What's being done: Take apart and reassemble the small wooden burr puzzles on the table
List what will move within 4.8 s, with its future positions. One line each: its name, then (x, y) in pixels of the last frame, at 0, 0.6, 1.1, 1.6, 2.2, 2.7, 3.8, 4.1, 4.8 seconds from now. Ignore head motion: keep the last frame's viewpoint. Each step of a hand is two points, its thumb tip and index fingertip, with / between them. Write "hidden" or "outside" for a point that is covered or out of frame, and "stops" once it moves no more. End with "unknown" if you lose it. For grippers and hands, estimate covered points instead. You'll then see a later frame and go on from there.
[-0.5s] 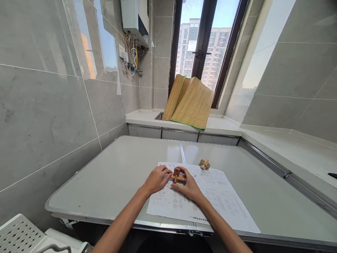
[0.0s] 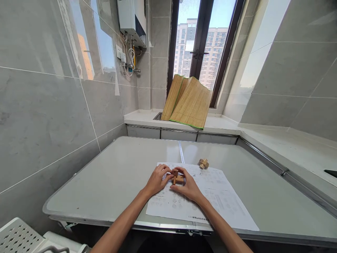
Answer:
dark wooden burr puzzle: (176, 178) (173, 173) (170, 170) (164, 168) (170, 172) stops
flat dark slotted wooden piece: hidden (179, 174) (184, 170) (180, 182) (188, 183) stops
flat dark slotted wooden piece: hidden hidden hidden (167, 169) (171, 174) (172, 176) (173, 178) (172, 179) (173, 181)
left hand: (173, 175)/(174, 175) (170, 172)/(170, 174) (169, 169)/(168, 171) (165, 165)/(165, 166) (170, 170)/(170, 172) (171, 171)/(169, 173) stops
right hand: (172, 187)/(175, 169) (175, 182)/(178, 167) (178, 175)/(181, 165) (173, 190)/(173, 174) (177, 177)/(175, 173) (177, 178)/(175, 178) (173, 185)/(172, 178) (174, 183)/(174, 179) (175, 182)/(173, 181)

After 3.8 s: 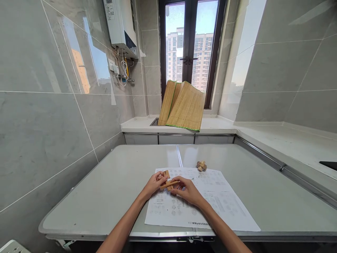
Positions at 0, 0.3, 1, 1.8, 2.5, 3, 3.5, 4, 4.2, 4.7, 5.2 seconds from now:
dark wooden burr puzzle: (166, 176) (166, 177) (166, 178) (166, 178) (167, 180) (166, 179) (162, 177) (167, 185) (167, 188) (169, 188) (166, 190)
flat dark slotted wooden piece: (171, 184) (169, 186) (171, 188) (170, 188) (169, 190) (169, 189) (169, 193) (181, 189) (180, 192) (181, 190) (177, 190)
left hand: (169, 177)/(165, 180) (169, 177)/(165, 180) (169, 177)/(165, 181) (168, 177)/(165, 180) (168, 178)/(167, 181) (168, 177)/(167, 180) (163, 171)/(163, 175) (169, 179)/(170, 177) (170, 181)/(171, 177) (173, 186)/(172, 178) (178, 206)/(175, 177)
right hand: (170, 191)/(170, 184) (172, 189)/(171, 185) (172, 188)/(170, 187) (173, 185)/(171, 187) (172, 192)/(169, 190) (172, 191)/(170, 189) (172, 193)/(170, 192) (181, 174)/(180, 183) (180, 177)/(179, 182) (184, 178)/(183, 180) (180, 181)/(176, 180)

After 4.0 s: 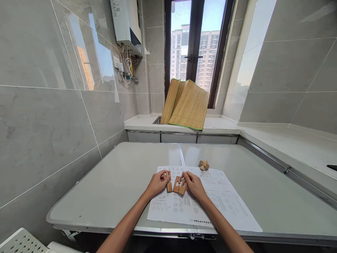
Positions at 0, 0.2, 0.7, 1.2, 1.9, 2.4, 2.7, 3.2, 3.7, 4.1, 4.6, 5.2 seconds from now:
dark wooden burr puzzle: (169, 182) (169, 185) (171, 185) (169, 187) (163, 176) (163, 175) (163, 175) (151, 176) stops
flat dark slotted wooden piece: (177, 184) (177, 184) (177, 184) (173, 185) hidden hidden hidden hidden hidden (156, 174) stops
light wooden burr puzzle: (204, 165) (204, 165) (204, 165) (204, 165) (204, 165) (204, 165) (204, 165) (203, 165) (194, 164) (172, 172) (169, 175) (171, 174)
left hand: (172, 176)/(172, 175) (172, 178)/(173, 175) (175, 183)/(174, 176) (180, 203)/(177, 175) (171, 181)/(167, 171) (168, 177)/(166, 169) (167, 176)/(167, 170) (168, 176)/(168, 172) (168, 177)/(169, 173) (174, 182)/(171, 170) (164, 167)/(170, 169) (169, 169)/(168, 169)
right hand: (183, 172)/(182, 180) (182, 174)/(181, 180) (186, 176)/(184, 178) (182, 179)/(178, 177) (182, 180)/(178, 179) (193, 173)/(191, 169) (197, 174)/(199, 166) (198, 175)/(199, 166) (194, 173)/(191, 165) (181, 177)/(175, 172) (179, 179)/(174, 177) (178, 184)/(171, 179)

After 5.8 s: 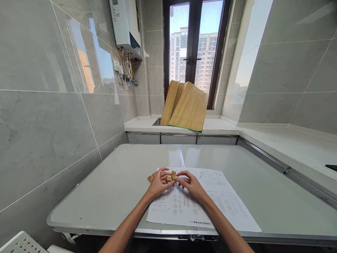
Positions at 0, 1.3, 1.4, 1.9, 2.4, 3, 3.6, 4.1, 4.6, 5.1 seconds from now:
light wooden burr puzzle: (172, 177) (174, 179) (174, 179) (178, 181) (173, 177) stops
left hand: (175, 182)/(170, 171) (177, 187)/(176, 174) (177, 187)/(176, 173) (178, 191)/(179, 175) (177, 185)/(174, 171) (177, 192)/(178, 177) (177, 193)/(177, 176) (176, 186)/(175, 175) (176, 185)/(174, 183) (174, 180)/(172, 189)
right hand: (178, 179)/(176, 176) (175, 184)/(175, 184) (175, 184)/(174, 184) (174, 188)/(173, 186) (178, 179)/(176, 177) (177, 188)/(176, 192) (176, 188)/(174, 187) (176, 183)/(174, 184) (175, 184)/(175, 190) (175, 183)/(178, 192)

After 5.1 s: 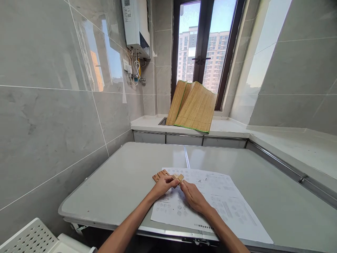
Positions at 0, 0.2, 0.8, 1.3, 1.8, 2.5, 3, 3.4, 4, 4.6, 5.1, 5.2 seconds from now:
light wooden burr puzzle: (179, 179) (179, 178) (192, 184) (202, 189) (205, 194) (201, 195) (201, 198) (207, 191) (194, 189) (188, 192) (161, 188) (159, 187)
light notched wooden block: hidden hidden hidden hidden (194, 183) (189, 194) (186, 192) (183, 191) (180, 189) (180, 192) (155, 192) (151, 191)
light notched wooden block: hidden hidden hidden hidden (206, 200) (201, 200) (202, 202) (185, 189) (186, 191) (184, 192) (158, 190) (155, 189)
left hand: (179, 180)/(177, 189) (180, 182)/(180, 186) (194, 196)/(197, 174) (210, 201)/(203, 180) (200, 189)/(197, 179) (202, 218)/(199, 183) (207, 218)/(204, 195) (189, 201)/(185, 184) (187, 202)/(181, 188) (191, 202)/(189, 184) (166, 194)/(162, 180) (161, 192)/(156, 180)
right hand: (180, 183)/(183, 192) (182, 181)/(183, 193) (198, 184)/(190, 193) (208, 192)/(206, 202) (213, 195)/(209, 207) (207, 195)/(206, 208) (206, 199)/(202, 207) (215, 195)/(209, 197) (197, 192)/(197, 190) (195, 198)/(192, 191) (200, 203)/(196, 199) (200, 202)/(196, 199)

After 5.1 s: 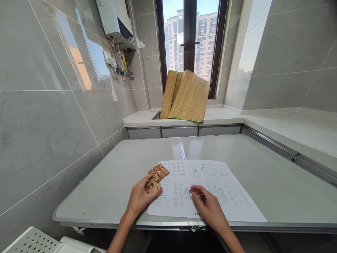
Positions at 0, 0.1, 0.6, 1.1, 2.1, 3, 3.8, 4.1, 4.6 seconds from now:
dark wooden burr puzzle: (154, 175) (154, 175) (154, 175) (154, 175) (154, 175) (155, 176) (171, 181) (177, 183) (177, 187)
flat dark slotted wooden piece: (159, 172) (159, 172) (159, 172) (159, 172) (159, 172) (159, 173) (166, 173) (180, 182) (183, 186)
flat dark slotted wooden piece: (164, 169) (164, 169) (164, 169) (164, 169) (164, 169) (163, 170) (170, 171) (184, 181) (189, 184)
left hand: (160, 189)/(155, 176) (155, 188)/(149, 177) (158, 185)/(151, 176) (149, 186)/(145, 182) (148, 188)/(147, 187) (160, 181)/(157, 170) (172, 181)/(172, 170) (184, 195)/(187, 179) (184, 202)/(180, 171)

